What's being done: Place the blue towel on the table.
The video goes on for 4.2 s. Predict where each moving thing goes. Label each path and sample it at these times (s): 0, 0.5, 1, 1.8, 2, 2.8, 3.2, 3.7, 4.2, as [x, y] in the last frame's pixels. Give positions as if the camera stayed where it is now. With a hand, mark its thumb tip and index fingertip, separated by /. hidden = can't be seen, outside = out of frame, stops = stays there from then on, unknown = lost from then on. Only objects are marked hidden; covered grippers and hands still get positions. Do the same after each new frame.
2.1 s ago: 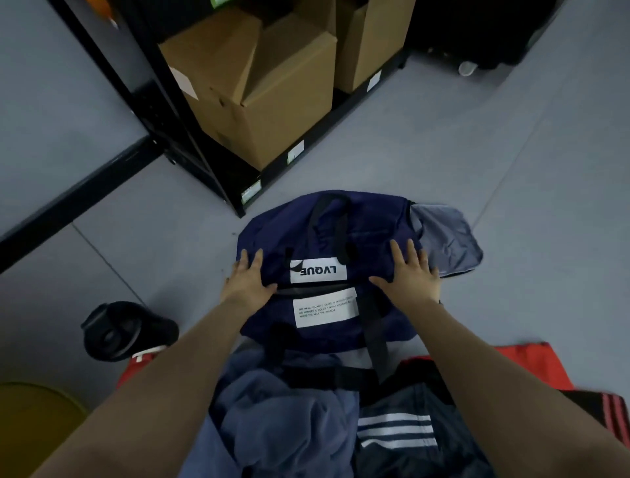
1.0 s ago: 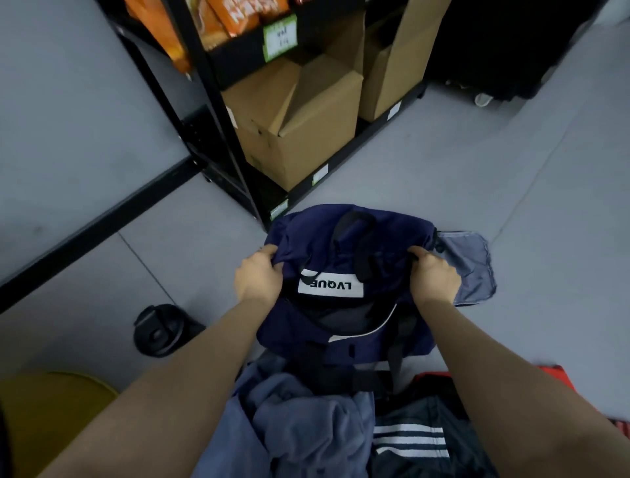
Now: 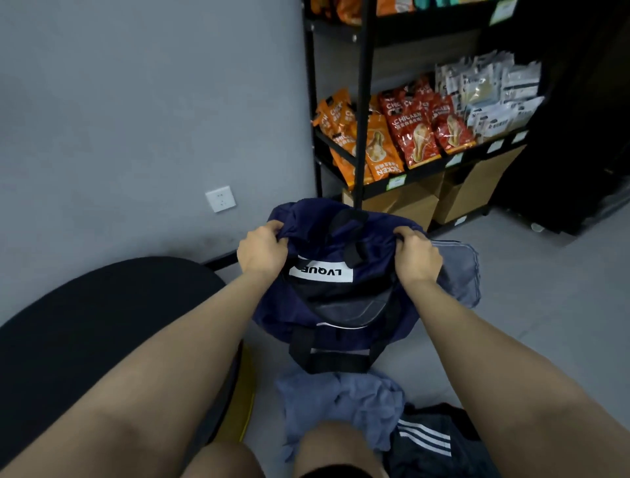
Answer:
navy duffel bag: [337, 276] [179, 329] outside outside outside outside outside outside outside
left hand: [280, 235]/[285, 227] [62, 289]/[76, 276] outside outside outside outside outside [24, 469]/[3, 424] outside
right hand: [406, 240]/[398, 230] [259, 224]/[247, 216] [55, 277]/[40, 273] outside outside [11, 413]/[47, 359] [35, 423]/[42, 395] [54, 428]/[37, 403] outside

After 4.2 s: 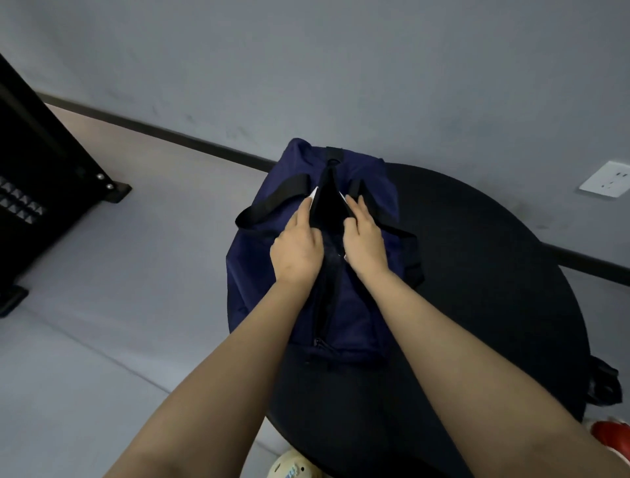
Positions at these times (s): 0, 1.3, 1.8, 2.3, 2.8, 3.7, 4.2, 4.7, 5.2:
navy duffel bag: [320, 251] [310, 242] [305, 244] [299, 244] [299, 244] [287, 229] stops
left hand: [304, 226]/[303, 193] [291, 250]/[287, 229] [288, 268]/[287, 244] [276, 268]/[275, 243] [276, 267]/[275, 245] [393, 277]/[392, 215] outside outside outside
right hand: [350, 216]/[346, 192] [303, 246]/[312, 225] [297, 267]/[308, 244] [285, 266]/[299, 243] [284, 268]/[299, 246] [415, 292]/[449, 234] outside unknown

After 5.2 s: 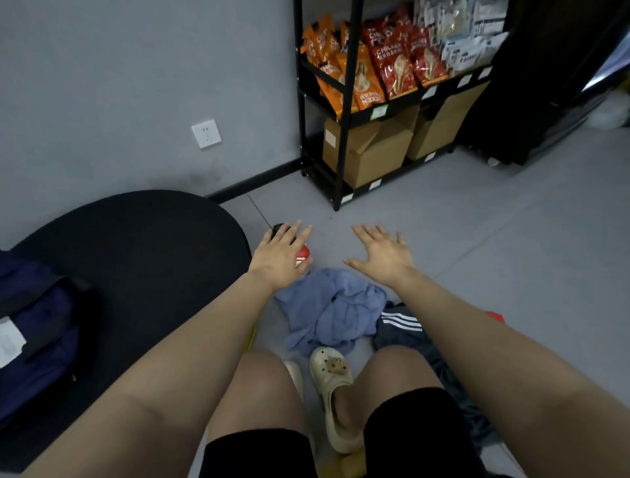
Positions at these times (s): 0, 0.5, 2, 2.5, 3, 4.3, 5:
blue towel: [330, 307] [330, 307] [332, 309] [333, 314] [337, 300] [171, 192] [113, 260]
left hand: [310, 254]/[308, 220] [321, 282]/[319, 256] [323, 310]/[298, 297] [321, 311]/[308, 302] [311, 283]/[315, 286] [139, 177]/[111, 158] [73, 258]/[29, 237]
right hand: [345, 257]/[355, 222] [350, 280]/[357, 255] [332, 302]/[343, 278] [334, 304]/[339, 292] [340, 293]/[346, 281] [171, 162]/[183, 149] [94, 237]/[104, 214]

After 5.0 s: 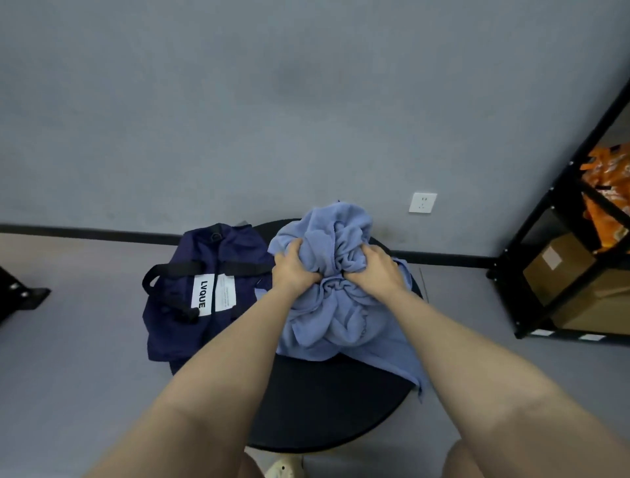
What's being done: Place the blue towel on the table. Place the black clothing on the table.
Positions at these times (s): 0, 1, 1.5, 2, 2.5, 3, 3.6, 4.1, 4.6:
blue towel: [335, 286] [335, 318] [335, 318] [340, 319] [340, 318] [346, 314] [333, 312] [337, 285] [332, 261]
left hand: [323, 274]/[303, 242] [389, 319]/[392, 292] [427, 369]/[422, 336] [419, 369]/[419, 349] [408, 344]/[413, 337] [346, 303]/[342, 301] [330, 305]/[322, 284] [337, 274]/[331, 257] [330, 250]/[324, 238]
right hand: [344, 267]/[355, 250] [395, 308]/[405, 288] [432, 365]/[437, 340] [425, 376]/[433, 341] [426, 360]/[427, 343] [383, 298]/[382, 280] [340, 317]/[348, 285] [346, 282]/[351, 259] [340, 254]/[343, 237]

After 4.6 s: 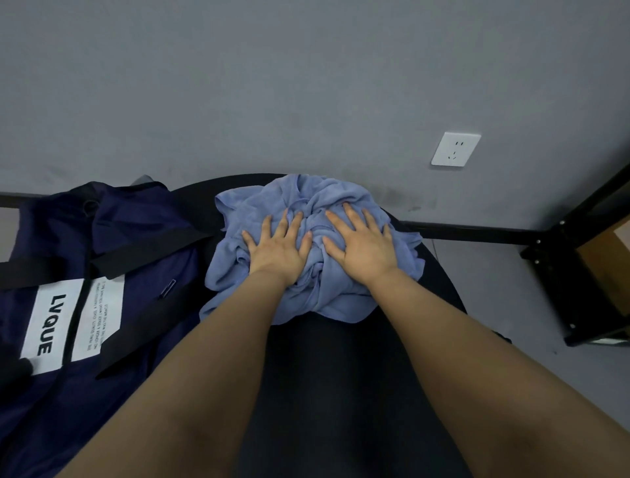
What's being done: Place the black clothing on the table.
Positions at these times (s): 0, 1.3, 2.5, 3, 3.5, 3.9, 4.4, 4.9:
blue towel: [310, 248] [298, 224] stops
left hand: [307, 231]/[297, 207] [313, 208]/[304, 178] unknown
right hand: [324, 238]/[330, 206] [334, 223]/[349, 180] unknown

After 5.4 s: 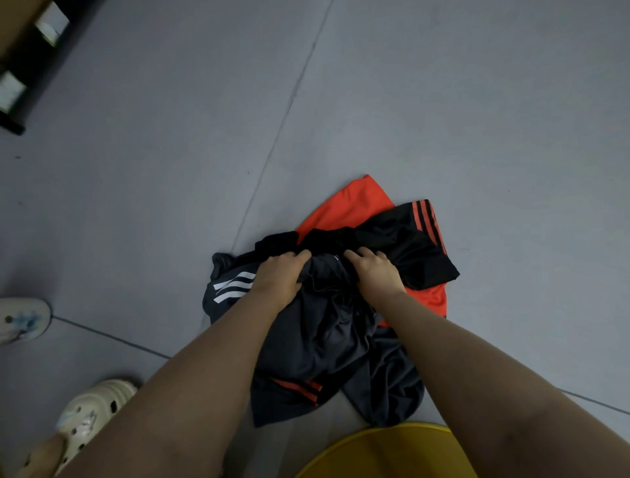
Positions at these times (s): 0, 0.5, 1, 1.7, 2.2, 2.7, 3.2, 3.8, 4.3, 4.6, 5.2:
bundle of black clothing with stripes and orange panels: [333, 296] [333, 296] [317, 294] [274, 288] [169, 282] hidden hidden hidden hidden hidden hidden
left hand: [299, 277]/[305, 255] [319, 312]/[299, 249] [300, 324]/[300, 268] [246, 296]/[257, 248] [139, 280]/[138, 193] unknown
right hand: [363, 273]/[345, 249] [373, 280]/[412, 244] [311, 299]/[351, 250] [292, 281]/[298, 232] [216, 259]/[213, 165] unknown

